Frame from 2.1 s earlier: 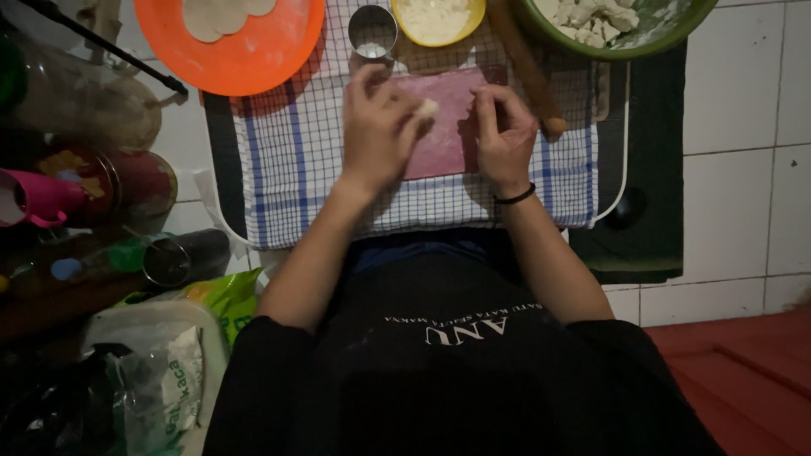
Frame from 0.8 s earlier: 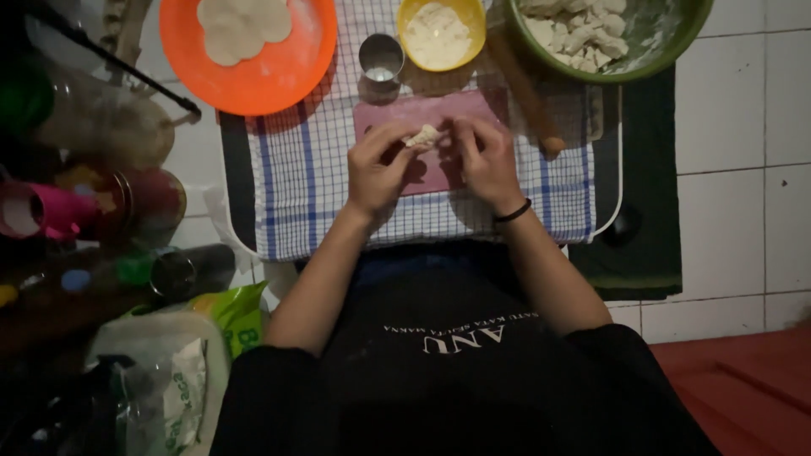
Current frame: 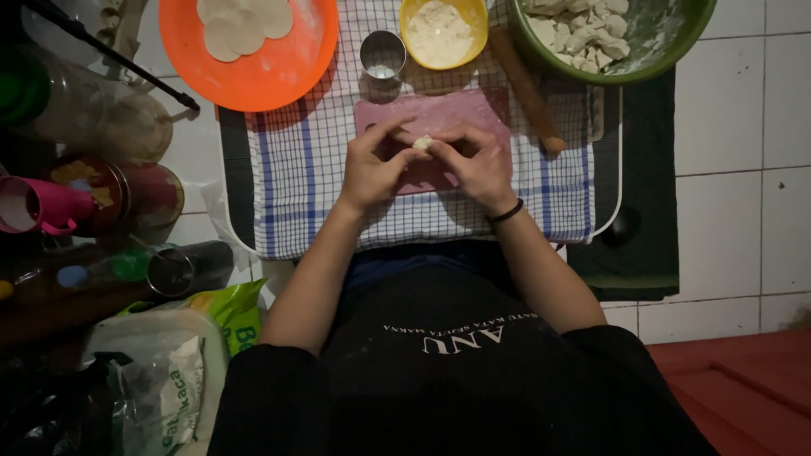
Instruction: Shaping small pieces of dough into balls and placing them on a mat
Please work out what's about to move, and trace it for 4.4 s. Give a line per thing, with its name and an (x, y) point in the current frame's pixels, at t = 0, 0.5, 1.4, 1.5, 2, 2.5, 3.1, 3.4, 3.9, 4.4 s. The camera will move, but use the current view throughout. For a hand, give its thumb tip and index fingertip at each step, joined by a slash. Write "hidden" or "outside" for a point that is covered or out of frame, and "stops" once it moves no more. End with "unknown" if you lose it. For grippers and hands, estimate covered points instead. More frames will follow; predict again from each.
small piece of dough: (422, 146) (422, 150) (427, 150) (429, 151) (440, 128) (446, 121) (452, 116) (452, 114) (451, 119) (452, 125)
left hand: (433, 157)/(422, 123) (424, 157)/(419, 142) (431, 154)/(427, 139) (432, 155)/(428, 140) (441, 155)/(439, 125) (450, 150)/(452, 121) (445, 147)/(447, 126) (434, 142)/(425, 133) (424, 138)/(427, 140) (430, 142)/(410, 149)
right hand: (429, 144)/(435, 138) (436, 140)/(432, 140) (434, 153)/(426, 139) (435, 155)/(427, 144) (450, 125)/(438, 109) (461, 119)/(444, 106) (466, 115)/(450, 104) (472, 110)/(456, 97) (457, 123)/(452, 99) (456, 125)/(445, 108)

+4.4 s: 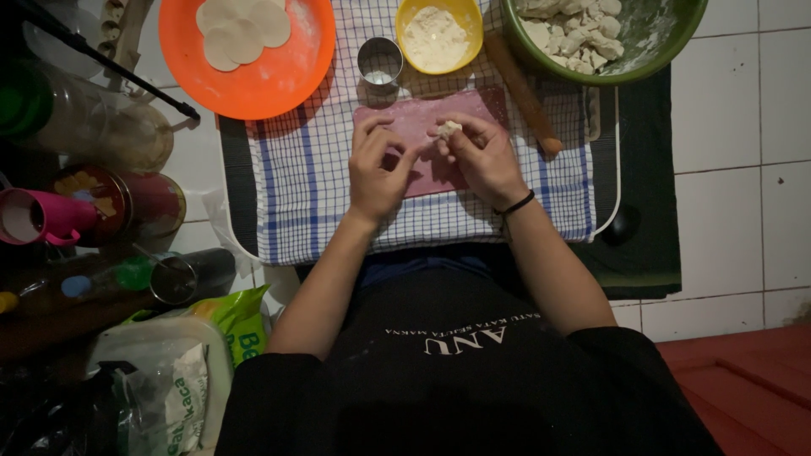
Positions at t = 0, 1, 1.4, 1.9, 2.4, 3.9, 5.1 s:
left hand: (427, 148)/(407, 155) (415, 136)/(413, 137) (409, 134)/(411, 138) (412, 135)/(410, 136) (413, 136)/(409, 138) stops
right hand: (453, 129)/(441, 113) (442, 135)/(441, 111) (449, 129)/(438, 132) (461, 124)/(445, 104) (442, 126)/(437, 107) (443, 134)/(437, 115) (429, 146)/(431, 118)

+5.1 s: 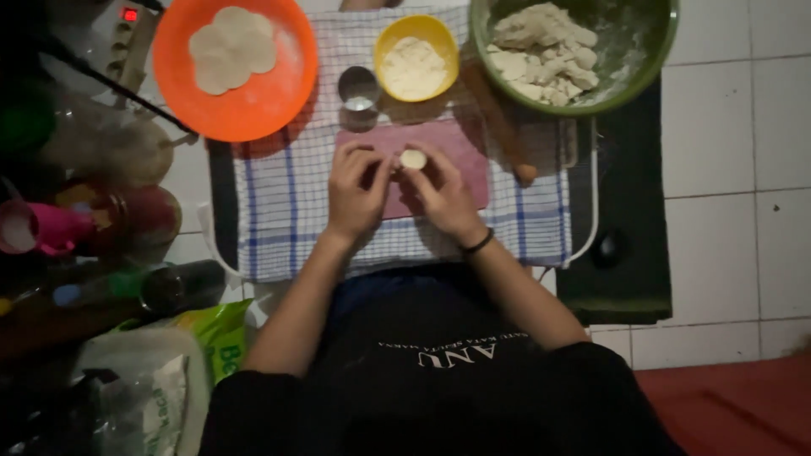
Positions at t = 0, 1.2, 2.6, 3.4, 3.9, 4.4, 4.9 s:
small piece of dough: (413, 160) (412, 176) (414, 152) (411, 138) (408, 139) (419, 134) (415, 136)
right hand: (404, 172)/(407, 145) (405, 186)/(404, 161) (413, 154)/(397, 152) (409, 142)/(398, 121) (405, 139)/(388, 128) (407, 139)/(398, 124) (408, 136)/(394, 131)

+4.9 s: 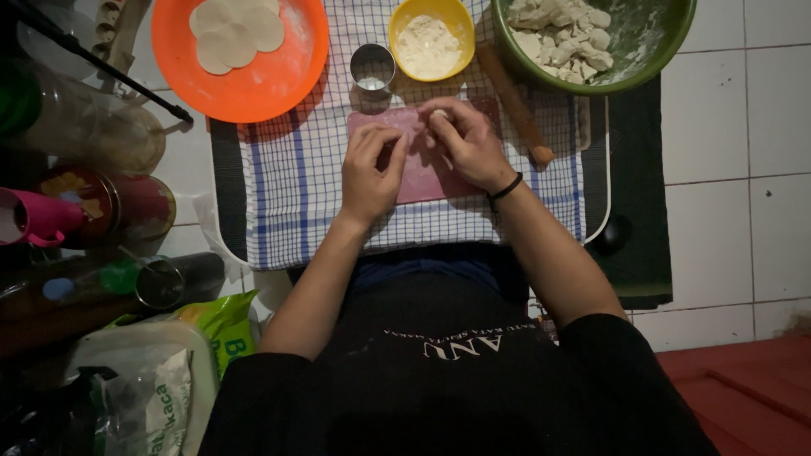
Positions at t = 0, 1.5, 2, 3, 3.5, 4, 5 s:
right hand: (431, 116)/(416, 111) (425, 128)/(421, 93) (431, 116)/(416, 115) (425, 126)/(422, 104) (429, 119)/(420, 98) (425, 123)/(415, 108) (421, 122)/(412, 101)

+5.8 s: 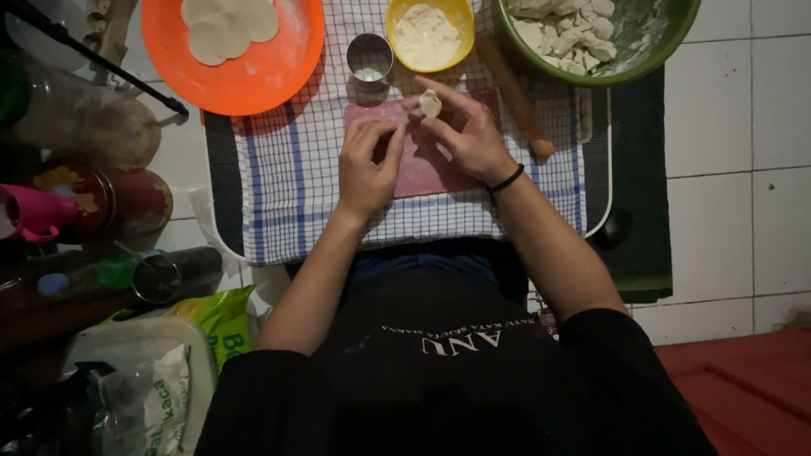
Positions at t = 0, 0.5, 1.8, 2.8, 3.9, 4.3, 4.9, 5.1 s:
right hand: (422, 128)/(416, 79) (431, 109)/(417, 112) (430, 117)/(422, 97) (433, 106)/(424, 103) (434, 107)/(420, 80) (427, 119)/(421, 81) (423, 109)/(415, 99) (430, 115)/(421, 105)

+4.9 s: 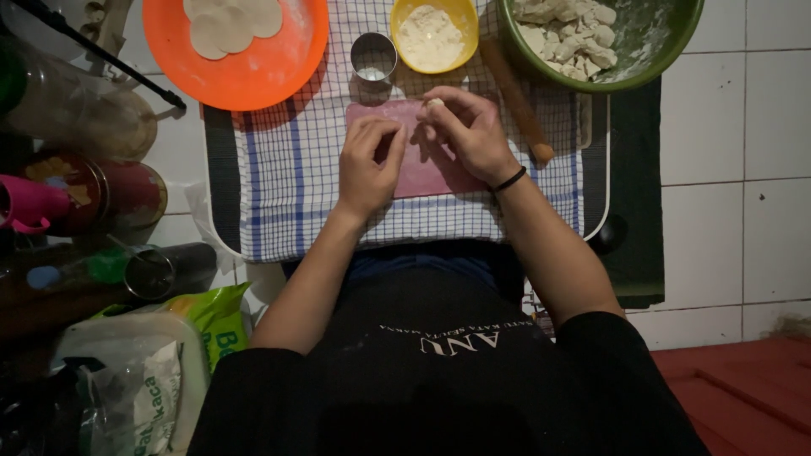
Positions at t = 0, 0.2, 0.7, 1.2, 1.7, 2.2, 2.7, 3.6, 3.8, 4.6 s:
right hand: (427, 104)/(418, 95) (433, 110)/(425, 100) (422, 115)/(421, 86) (429, 106)/(418, 107) (427, 119)/(423, 78) (430, 116)/(423, 96) (426, 108)/(423, 89) (421, 112)/(416, 81) (431, 101)/(414, 95) (432, 106)/(419, 96)

